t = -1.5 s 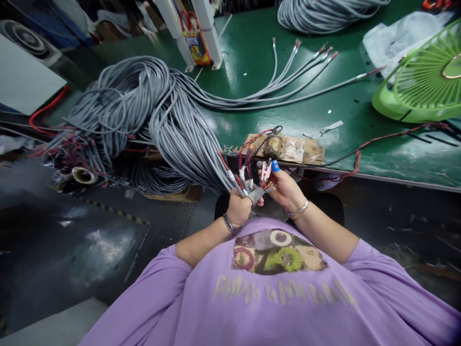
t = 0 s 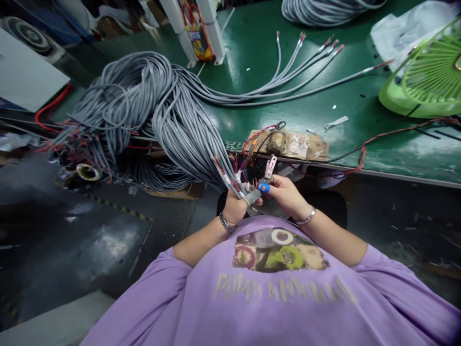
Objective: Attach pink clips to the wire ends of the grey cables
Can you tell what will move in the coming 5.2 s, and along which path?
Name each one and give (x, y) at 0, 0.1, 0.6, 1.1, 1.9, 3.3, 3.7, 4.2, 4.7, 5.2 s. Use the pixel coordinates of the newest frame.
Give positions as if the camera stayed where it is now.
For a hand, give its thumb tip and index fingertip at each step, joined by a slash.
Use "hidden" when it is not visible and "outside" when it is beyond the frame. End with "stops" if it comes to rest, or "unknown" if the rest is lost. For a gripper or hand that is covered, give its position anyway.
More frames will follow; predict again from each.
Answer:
left hand: (260, 191)/(258, 194) (258, 187)/(256, 191) (262, 189)/(260, 192) (259, 185)/(257, 190) (260, 188)/(258, 194) (267, 185)/(261, 188) (268, 187)/(262, 191) (265, 190)/(259, 194) (268, 184)/(264, 189) (268, 184)/(263, 191)
right hand: (258, 186)/(262, 188) (260, 186)/(263, 187) (260, 184)/(262, 186) (262, 185)/(267, 187) (265, 184)/(265, 186) (275, 156)/(268, 168) (273, 156)/(265, 164) (282, 151)/(265, 167) (279, 153)/(261, 168) (277, 151)/(260, 168)

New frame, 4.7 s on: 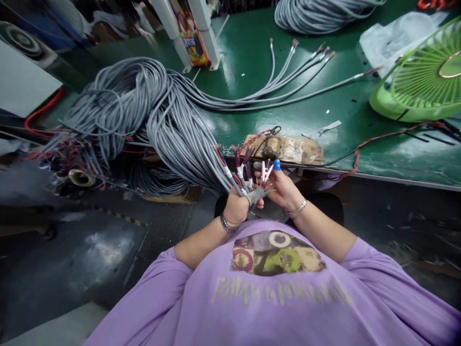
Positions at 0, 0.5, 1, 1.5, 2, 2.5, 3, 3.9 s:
left hand: (264, 189)/(261, 194) (265, 189)/(260, 196) (262, 194)/(258, 198) (262, 188)/(259, 193) (261, 191)/(258, 194) (260, 187)/(257, 192) (262, 188)/(258, 191) (272, 205)/(262, 205)
right hand: (275, 158)/(258, 172) (273, 156)/(257, 173) (278, 155)/(262, 170) (275, 156)/(257, 172) (278, 155)/(263, 169) (273, 161)/(263, 170) (271, 159)/(260, 172) (262, 191)/(261, 193)

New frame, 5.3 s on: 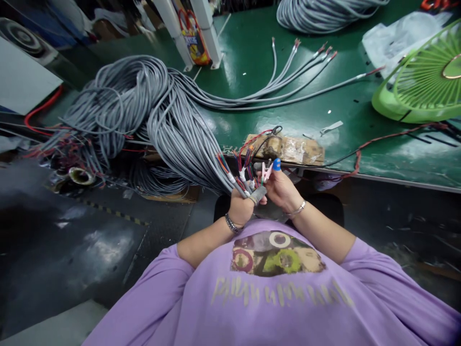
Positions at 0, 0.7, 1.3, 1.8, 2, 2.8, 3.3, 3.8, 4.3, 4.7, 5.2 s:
bundle of grey cables: (182, 136) (183, 136) (183, 137) (184, 137) (183, 136) (183, 138) (176, 139) (177, 145) (170, 153) (166, 149) (180, 150)
left hand: (265, 187)/(262, 193) (264, 194)/(260, 197) (261, 193)/(258, 197) (264, 186)/(260, 191) (265, 185)/(261, 191) (260, 193)/(255, 197) (256, 195)/(256, 192) (266, 211)/(259, 206) (238, 216)/(245, 205) (224, 213)/(231, 209) (261, 206)/(257, 204)
right hand: (275, 158)/(258, 172) (279, 167)/(262, 180) (267, 191)/(271, 193) (275, 163)/(266, 178) (278, 160)/(265, 177) (279, 160)/(269, 174) (285, 174)/(280, 179) (261, 212)/(260, 201) (280, 200)/(281, 201) (291, 199)/(289, 196) (256, 207)/(258, 202)

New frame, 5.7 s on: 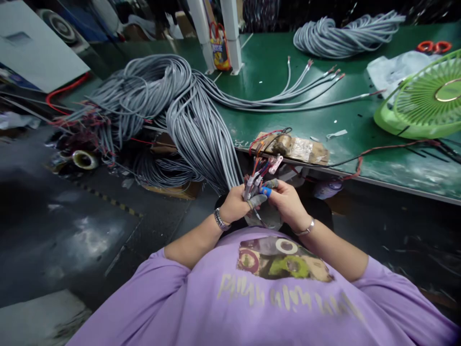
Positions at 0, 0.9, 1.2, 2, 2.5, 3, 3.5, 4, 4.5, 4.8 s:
bundle of grey cables: (200, 132) (201, 129) (202, 127) (199, 123) (202, 120) (203, 117) stops
left hand: (268, 201)/(260, 200) (266, 194)/(260, 198) (267, 193)/(260, 198) (262, 188)/(255, 194) (271, 182)/(263, 188) (272, 182)/(265, 188) (273, 184)/(266, 190) (275, 184)/(266, 192) (276, 178)/(269, 188) (276, 180)/(268, 189)
right hand: (260, 190)/(264, 190) (259, 187)/(260, 185) (260, 184)/(261, 186) (279, 168)/(271, 180) (284, 153)/(272, 168) (285, 153)/(269, 170) (281, 153)/(267, 166) (284, 154)/(270, 166) unknown

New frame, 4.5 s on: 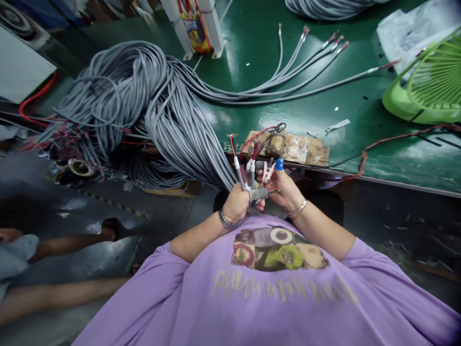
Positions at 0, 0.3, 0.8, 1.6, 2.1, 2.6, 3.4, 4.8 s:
left hand: (270, 188)/(263, 197) (270, 190)/(263, 198) (267, 194)/(261, 202) (269, 190)/(263, 198) (264, 192)/(259, 199) (267, 188)/(262, 195) (271, 203)/(263, 206) (262, 193)/(259, 199)

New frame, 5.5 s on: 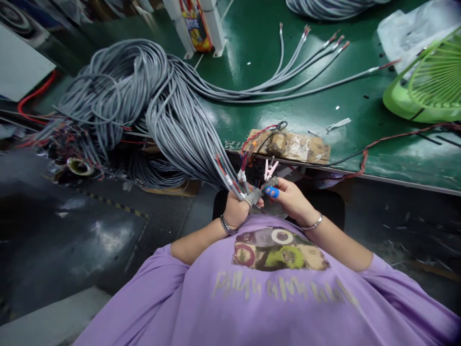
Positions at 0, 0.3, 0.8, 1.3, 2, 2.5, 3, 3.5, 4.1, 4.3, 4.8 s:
right hand: (266, 191)/(266, 189) (261, 192)/(265, 190) (260, 191)/(264, 190) (259, 189)/(264, 189) (274, 178)/(276, 183) (261, 190)/(264, 190) (278, 163)/(270, 174) (278, 154)/(265, 167) (287, 155)/(266, 171) (278, 158)/(265, 169) (279, 156)/(261, 171)

